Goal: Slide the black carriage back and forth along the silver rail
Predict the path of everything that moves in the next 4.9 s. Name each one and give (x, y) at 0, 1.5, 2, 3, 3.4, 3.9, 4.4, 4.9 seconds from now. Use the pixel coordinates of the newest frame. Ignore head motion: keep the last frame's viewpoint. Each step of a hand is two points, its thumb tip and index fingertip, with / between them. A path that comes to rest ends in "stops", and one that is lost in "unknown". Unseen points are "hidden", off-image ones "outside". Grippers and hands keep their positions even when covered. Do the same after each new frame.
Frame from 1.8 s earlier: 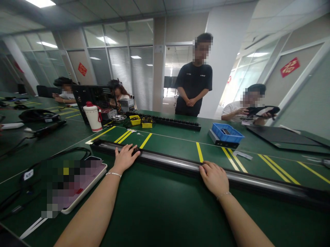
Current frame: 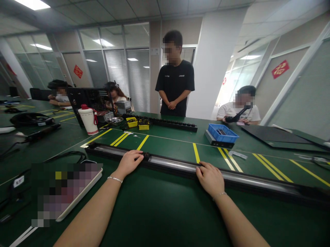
small black carriage: (146, 157) (167, 162) (174, 162) (188, 165) (203, 167) (220, 171) (234, 174) (248, 175)
left hand: (143, 156)/(144, 158) (163, 174)/(165, 161) (170, 178)/(171, 164) (169, 178)/(173, 167) stops
right hand: (197, 168)/(197, 172) (198, 167)/(197, 167) (189, 170)/(187, 163) (185, 174)/(184, 167) (198, 166)/(200, 171) (215, 166)/(221, 173) (231, 169)/(238, 173) (249, 171)/(253, 175)

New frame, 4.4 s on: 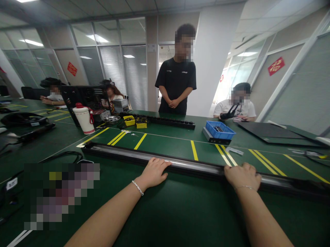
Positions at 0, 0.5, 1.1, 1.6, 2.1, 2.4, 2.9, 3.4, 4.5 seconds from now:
small black carriage: (231, 169) (245, 171) (264, 176) (277, 178) (288, 182) stops
small black carriage: (89, 146) (89, 146) (89, 146) (89, 146) (89, 146) (89, 146) hidden hidden (120, 150)
left hand: (167, 174)/(172, 165) (167, 174)/(172, 164) (167, 174)/(172, 164) (167, 175)/(172, 164) (168, 174)/(172, 164) (157, 159)/(157, 155) unknown
right hand: (228, 165)/(235, 169) (246, 167)/(249, 170) (263, 175)/(263, 174) (272, 174)/(274, 175) (262, 168)/(264, 165) (198, 166)/(194, 160) stops

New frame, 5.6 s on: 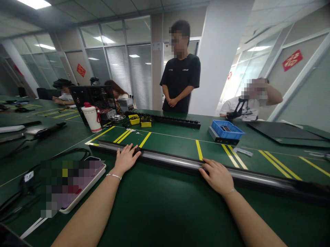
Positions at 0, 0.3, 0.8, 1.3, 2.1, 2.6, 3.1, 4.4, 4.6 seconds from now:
small black carriage: (137, 151) (140, 152) (147, 153) (150, 154) (165, 158) (177, 160) (179, 160) (187, 163) (191, 163)
left hand: (139, 152)/(137, 146) (142, 153)/(139, 147) (147, 155)/(146, 149) (150, 155)/(148, 152) (164, 166)/(163, 158) (173, 174)/(175, 163) (179, 172)/(177, 164) (179, 178)/(181, 161) (179, 177)/(181, 162)
right hand: (200, 169)/(201, 168) (200, 169)/(201, 167) (201, 168)/(202, 168) (201, 168)/(201, 168) (201, 168)/(201, 168) (201, 167)/(201, 164) (201, 167)/(201, 161) (190, 172)/(186, 163) (188, 169)/(189, 165)

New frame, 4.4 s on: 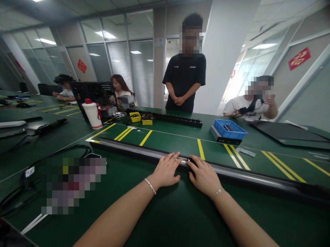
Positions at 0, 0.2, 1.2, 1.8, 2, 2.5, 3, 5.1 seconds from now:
small black carriage: (190, 162) (194, 162) (206, 163) (212, 166) (215, 167) (215, 167) (225, 170) (281, 182)
right hand: (191, 171)/(187, 162) (190, 168)/(191, 164) (199, 166)/(202, 170) (202, 176)/(202, 169) (205, 176)/(206, 173) (208, 174)/(208, 172) (215, 174)/(217, 174) (272, 176)/(294, 184)

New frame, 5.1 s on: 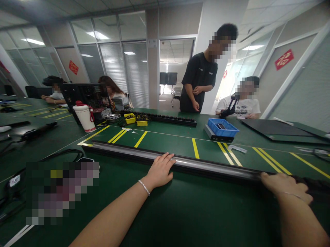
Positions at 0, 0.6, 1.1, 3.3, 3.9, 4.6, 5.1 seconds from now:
small black carriage: (270, 176) (286, 179) (282, 177) (292, 179) (282, 178) (282, 176) (280, 176)
right hand: (262, 171)/(281, 177) (278, 174)/(290, 177) (274, 170)/(275, 168) (286, 174)/(288, 176) (275, 171)/(283, 174) (273, 172)/(279, 174) (272, 171)/(277, 174)

